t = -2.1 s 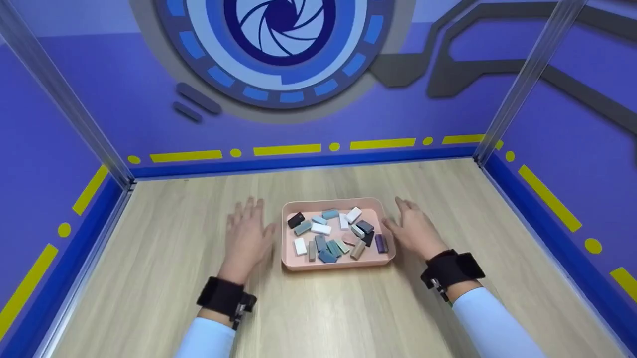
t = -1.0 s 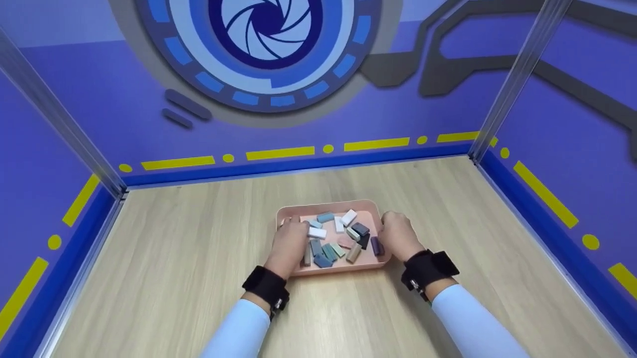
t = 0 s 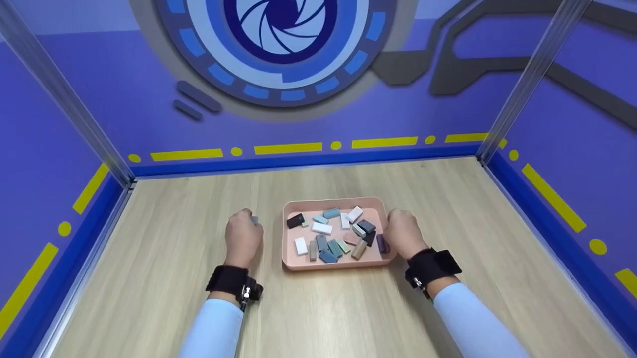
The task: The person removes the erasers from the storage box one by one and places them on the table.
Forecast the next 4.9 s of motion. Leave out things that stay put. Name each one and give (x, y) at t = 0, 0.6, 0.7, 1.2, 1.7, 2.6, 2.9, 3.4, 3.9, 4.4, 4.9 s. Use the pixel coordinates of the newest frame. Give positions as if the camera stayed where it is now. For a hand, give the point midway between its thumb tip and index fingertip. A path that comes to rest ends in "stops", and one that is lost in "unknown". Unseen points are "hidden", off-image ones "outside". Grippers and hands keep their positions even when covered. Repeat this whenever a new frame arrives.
black eraser: (295, 221) (295, 221) (295, 221) (295, 221) hidden hidden hidden (257, 196) (237, 219) (239, 223) (239, 226)
left hand: (259, 224) (260, 232) (260, 231) (282, 205) (317, 216) (308, 225) (310, 223) (263, 198) (242, 222) (245, 229) (252, 213)

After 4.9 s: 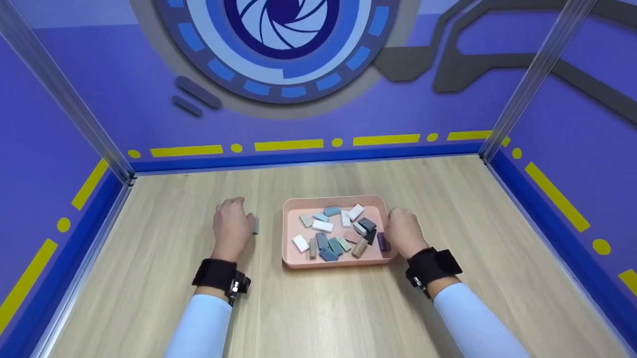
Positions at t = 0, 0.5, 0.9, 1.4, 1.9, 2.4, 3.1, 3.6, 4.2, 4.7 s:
pale green eraser: (306, 221) (306, 221) hidden hidden hidden hidden (237, 187) (221, 216) hidden hidden
left hand: (252, 211) (307, 205) (316, 216) (315, 220) (313, 227) (310, 220) (240, 194) (226, 222) (228, 233) (257, 205)

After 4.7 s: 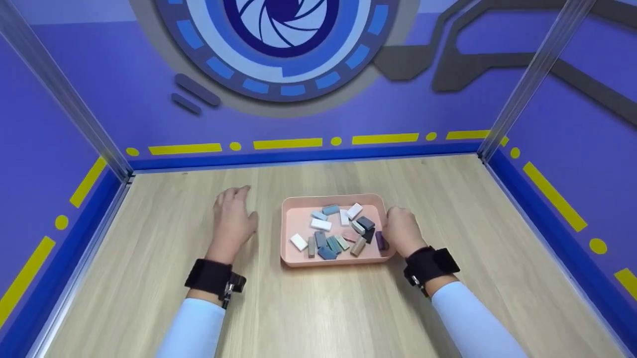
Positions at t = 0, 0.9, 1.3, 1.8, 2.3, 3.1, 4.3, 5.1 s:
white eraser: (299, 242) (304, 244) (303, 239) (302, 234) (261, 188) (202, 210) hidden (204, 226)
left hand: (255, 203) (313, 237) (313, 241) (307, 234) (268, 192) (208, 213) (215, 224) (298, 209)

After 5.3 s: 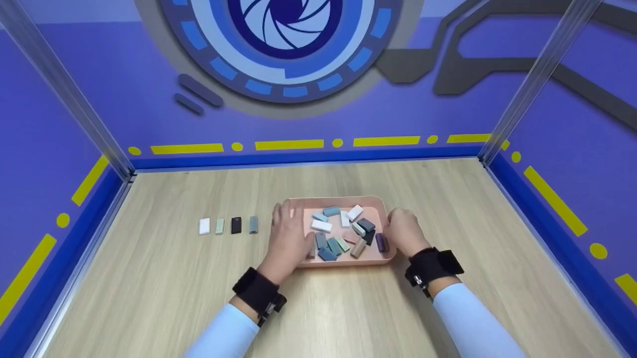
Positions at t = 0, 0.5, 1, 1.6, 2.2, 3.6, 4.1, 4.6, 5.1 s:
grey-brown eraser: (312, 252) hidden hidden hidden (273, 204) (189, 222) (189, 226) stops
left hand: (311, 220) (318, 235) (318, 249) (321, 246) (287, 210) (194, 225) (206, 205) (283, 202) (328, 236)

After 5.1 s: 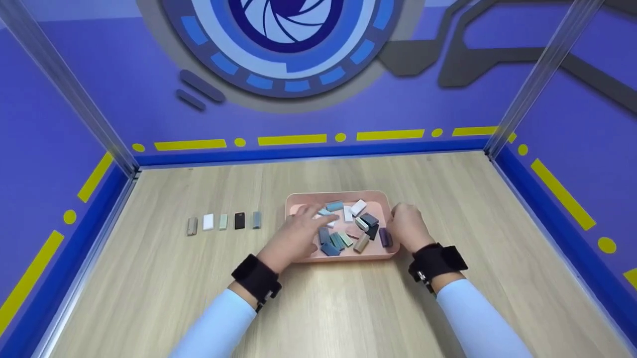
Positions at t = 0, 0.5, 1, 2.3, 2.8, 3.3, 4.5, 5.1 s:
blue eraser: (330, 250) (330, 250) (336, 249) (255, 227) (255, 235) hidden (252, 243) (252, 243)
left hand: (330, 232) (340, 250) (343, 251) (259, 236) (260, 241) (264, 232) (332, 239) (328, 237)

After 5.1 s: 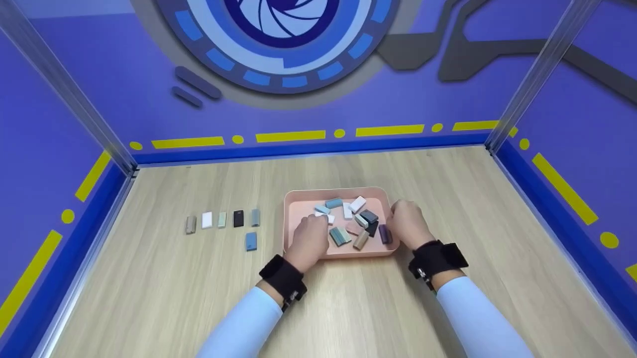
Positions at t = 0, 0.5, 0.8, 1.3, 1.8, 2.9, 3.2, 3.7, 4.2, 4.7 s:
slate grey eraser: hidden hidden (301, 215) (243, 211) (236, 232) (234, 241) stops
white eraser: (327, 218) (327, 218) (327, 218) (327, 218) (327, 218) (327, 218) (327, 218) (327, 218) (323, 219) (313, 229)
left hand: (327, 235) (318, 236) (303, 219) (248, 213) (240, 241) (305, 206) (333, 215) (333, 227) (329, 230) (318, 229)

